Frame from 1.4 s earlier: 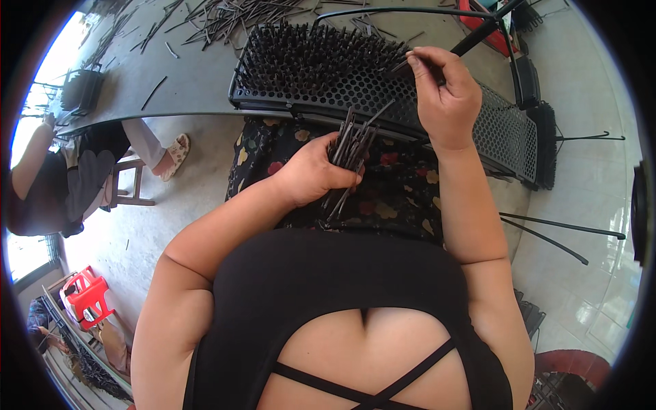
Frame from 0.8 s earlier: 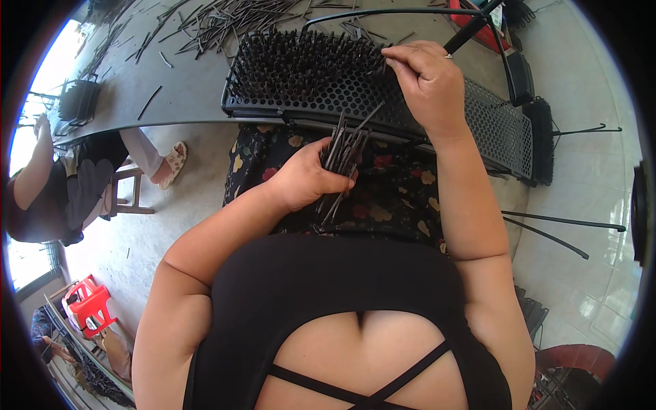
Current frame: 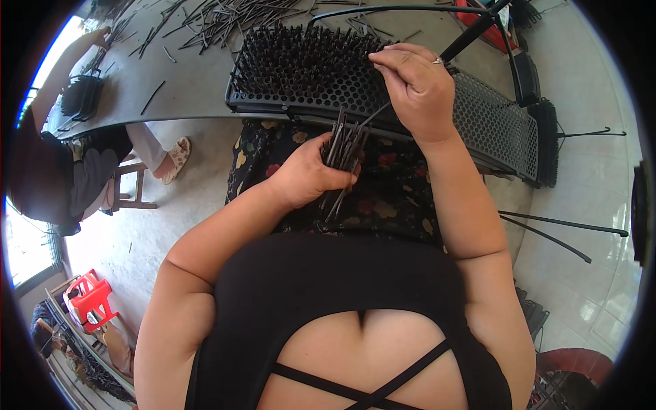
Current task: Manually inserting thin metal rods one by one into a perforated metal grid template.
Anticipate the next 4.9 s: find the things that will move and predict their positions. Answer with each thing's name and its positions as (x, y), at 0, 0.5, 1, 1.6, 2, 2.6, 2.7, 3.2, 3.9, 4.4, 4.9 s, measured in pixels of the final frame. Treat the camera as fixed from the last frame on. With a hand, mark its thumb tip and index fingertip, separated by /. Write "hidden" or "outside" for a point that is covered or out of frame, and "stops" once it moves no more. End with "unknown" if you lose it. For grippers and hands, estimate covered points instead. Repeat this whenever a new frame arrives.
bundle of thin dark metal rods: (343, 154) (344, 150) (345, 153) (355, 147) (354, 148) (361, 151) (356, 151) (363, 163) (365, 168) (367, 165) (364, 161)
thin dark metal rod: (375, 114) (379, 111) (366, 120) (392, 70) hidden hidden hidden hidden hidden hidden hidden
thin dark metal rod: hidden hidden hidden hidden (381, 128) (407, 81) hidden hidden hidden hidden hidden
thin dark metal rod: hidden hidden hidden hidden hidden hidden hidden hidden (367, 151) (441, 78) (436, 71)
left hand: (355, 181)/(358, 157) (354, 174)/(355, 150) (354, 181)/(360, 154) (366, 172)/(371, 146) (364, 174)/(372, 147) (371, 180)/(376, 159) (370, 179)/(374, 158) (372, 187)/(377, 168) (373, 194)/(377, 173) (374, 191)/(379, 171) (372, 187)/(377, 167)
right hand: (378, 65)/(375, 58) (384, 63)/(381, 55) (388, 118)/(384, 108) (405, 65)/(403, 49) (388, 116)/(389, 107) (408, 80)/(412, 70) (388, 113)/(390, 100) (439, 66)/(454, 64) (384, 124)/(378, 117) (459, 71)/(466, 69) (442, 68)/(459, 60)

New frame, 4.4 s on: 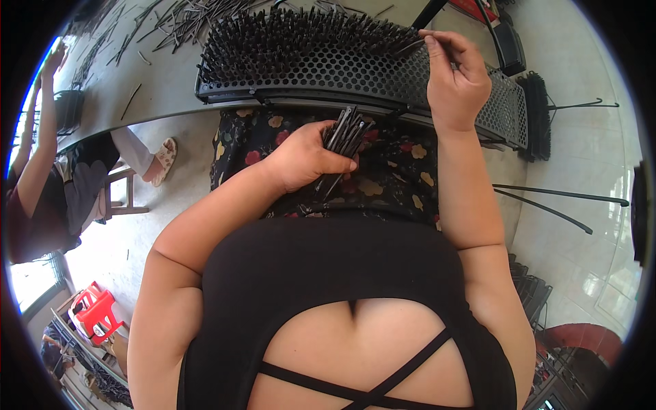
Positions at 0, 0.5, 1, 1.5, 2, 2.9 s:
thin dark metal rod: hidden hidden hidden (354, 122) (416, 49) hidden
right hand: (430, 36)/(437, 33) (412, 35)/(429, 25) (405, 39)/(414, 28) (370, 94)/(365, 89) (430, 36)/(441, 31) (349, 130)/(351, 104)

